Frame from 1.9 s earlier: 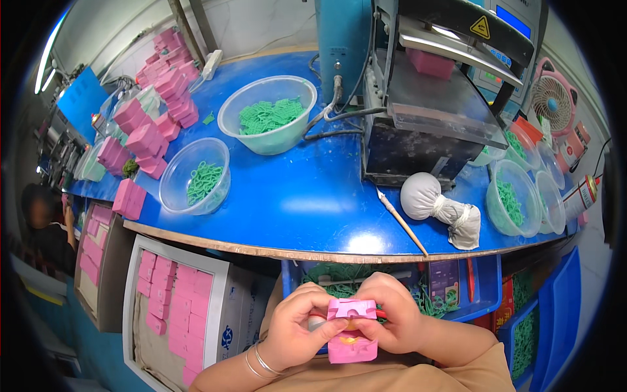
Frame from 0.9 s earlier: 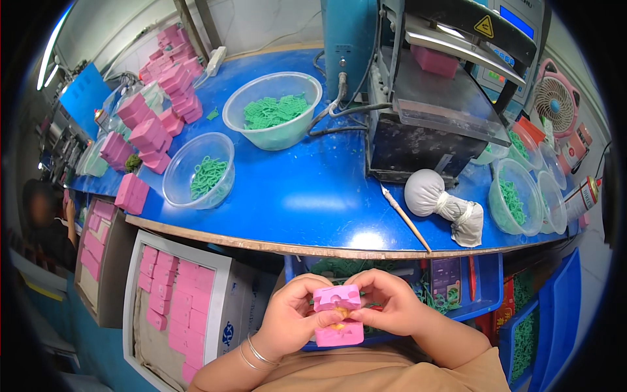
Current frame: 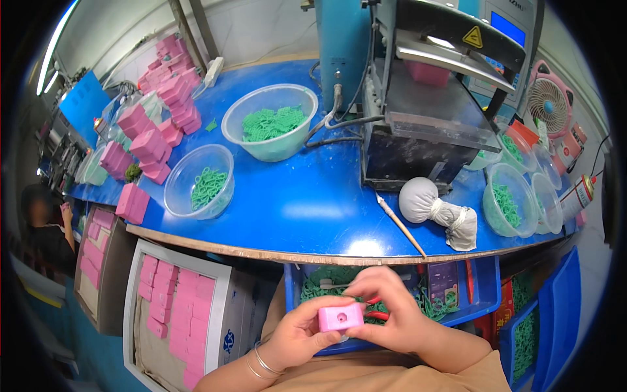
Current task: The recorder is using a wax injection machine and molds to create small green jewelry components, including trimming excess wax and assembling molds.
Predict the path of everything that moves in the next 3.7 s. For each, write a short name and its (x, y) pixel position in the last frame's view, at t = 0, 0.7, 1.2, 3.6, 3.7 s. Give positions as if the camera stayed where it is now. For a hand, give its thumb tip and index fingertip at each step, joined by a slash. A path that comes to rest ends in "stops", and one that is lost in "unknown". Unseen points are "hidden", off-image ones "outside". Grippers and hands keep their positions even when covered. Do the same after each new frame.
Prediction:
pink rubber mold: (341, 317) (305, 251) (360, 257) (429, 76) (429, 76)
pink rubber mold: (428, 73) (428, 73) (405, 282) (294, 206) (293, 206)
clear plastic plate: (438, 114) (437, 139) (379, 300) (442, 110) (439, 109)
left hand: (342, 333)/(345, 296) (293, 279)/(317, 227) (377, 302)/(361, 207) (307, 221)/(271, 181) (306, 222)/(270, 180)
right hand: (348, 329)/(354, 294) (478, 158)/(442, 173) (411, 321)/(366, 287) (509, 137)/(478, 135) (506, 131)/(484, 151)

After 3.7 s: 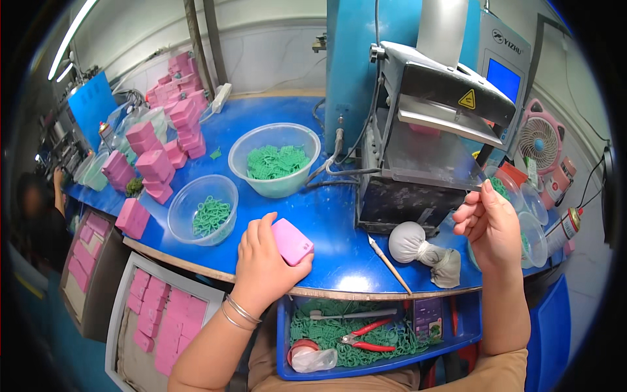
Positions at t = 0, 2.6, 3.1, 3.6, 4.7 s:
pink rubber mold with round hole: hidden (145, 280) (179, 302) (333, 349) (294, 338)
clear plastic plate: (431, 161) hidden hidden hidden (425, 173)
left hand: (301, 256)/(271, 216) (155, 285)/(137, 276) (187, 303)/(171, 289) (346, 364)/(344, 341) (273, 323)/(286, 317)

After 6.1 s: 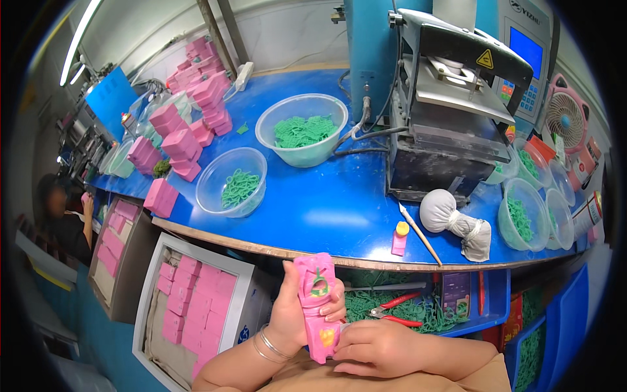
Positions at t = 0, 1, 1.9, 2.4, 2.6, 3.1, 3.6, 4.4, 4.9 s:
pink rubber mold with round hole: (318, 302) (331, 309) (340, 307) (343, 314) (343, 313) (348, 300) (335, 214) stops
green wax ring: (318, 285) (334, 304) (342, 311) (348, 316) (351, 314) (364, 310) (377, 269) (357, 311) (362, 311)
left hand: (285, 262)/(331, 290) (296, 273)/(352, 290) (328, 289)/(349, 281) (329, 297)/(355, 288) (325, 294)/(350, 284) (335, 298)/(349, 277) (346, 261)/(326, 231) (354, 310)/(355, 301) (355, 315)/(357, 306)
right hand: (343, 368)/(344, 356) (356, 297)/(353, 306) (354, 315)/(351, 296) (356, 325)/(355, 310) (362, 323)/(360, 301) (376, 313)/(372, 297) (399, 280)/(389, 261) (369, 305)/(366, 293) (369, 315)/(369, 304)

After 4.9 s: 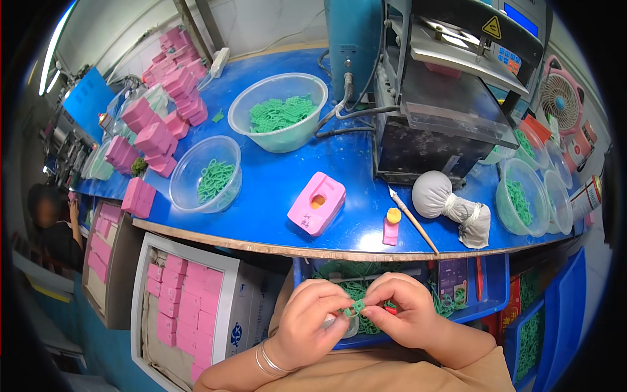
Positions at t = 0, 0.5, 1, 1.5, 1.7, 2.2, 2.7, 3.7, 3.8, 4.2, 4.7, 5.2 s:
green wax ring: (354, 309) (340, 303) (344, 311) (356, 318) stops
wooden-handled craft knife: (413, 220) (408, 221) (464, 254) (425, 334) (422, 335) (418, 337) (417, 323) (418, 323) (417, 321) (420, 319) (415, 322) (408, 327)
left hand: (347, 312)/(348, 303) (341, 307)/(334, 298) (339, 309)/(350, 298) (339, 321)/(358, 305) (341, 323)/(357, 307) stops
right hand: (362, 313)/(361, 301) (418, 263)/(419, 239) (447, 248)/(445, 245) (385, 328)/(383, 317) (384, 331)/(381, 321) (378, 335)/(376, 324) (379, 329)/(376, 320) (378, 328)/(379, 317) (380, 328)/(378, 318) (379, 329)/(378, 317) (377, 327)/(378, 317) (372, 331)/(376, 315)

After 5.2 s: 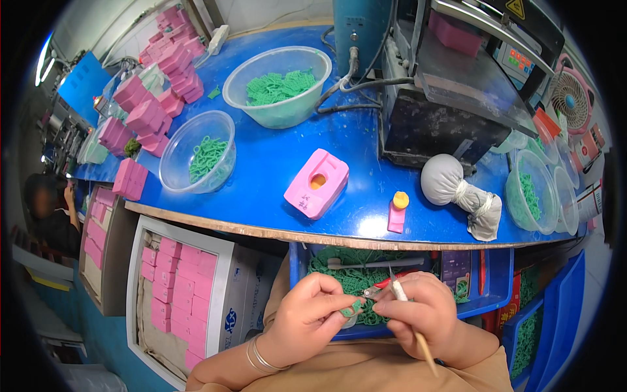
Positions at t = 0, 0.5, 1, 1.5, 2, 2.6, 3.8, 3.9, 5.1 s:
green wax ring: (354, 308) (358, 307) (365, 316) (355, 316) (357, 320) (355, 319) stops
wooden-handled craft knife: (412, 324) (394, 319) (409, 315) (422, 348) (422, 344) (418, 345) (419, 343) (419, 343) (405, 351)
left hand: (345, 314)/(355, 298) (356, 317)/(352, 304) (352, 319)/(364, 304) (345, 321)/(355, 305) (346, 323)/(359, 313) (345, 321)/(356, 313) (345, 321)/(357, 317) (345, 321)/(357, 317) (338, 322)/(360, 307)
right hand: (373, 326)/(379, 309) (367, 319)/(376, 310) (380, 317)/(390, 310) (390, 346)/(380, 342) (386, 341)/(378, 335) (385, 339)/(376, 333) (386, 340)/(377, 335) (385, 340)/(377, 335) (376, 347)/(363, 342)

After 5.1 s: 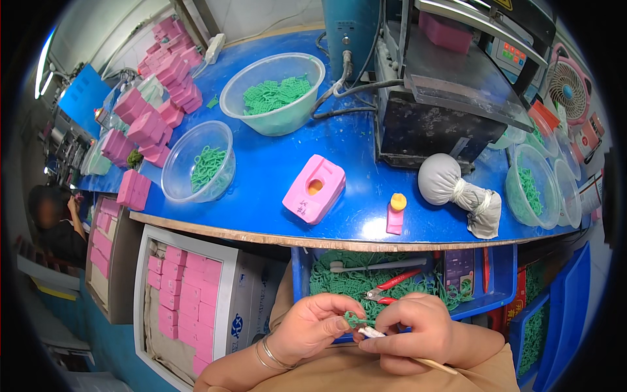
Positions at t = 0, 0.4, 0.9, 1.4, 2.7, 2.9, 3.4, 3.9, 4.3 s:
wooden-handled craft knife: (407, 352) (410, 351) (411, 351) (449, 356) (427, 336) (426, 336) (425, 339) (425, 339) (421, 343)
right hand: (378, 348)/(364, 344) (381, 349)/(364, 349) (382, 349)/(365, 348) outside (379, 343)/(384, 333) (378, 342)/(381, 332) (380, 340)/(382, 330) (380, 340)/(383, 330) (381, 343)/(378, 333)

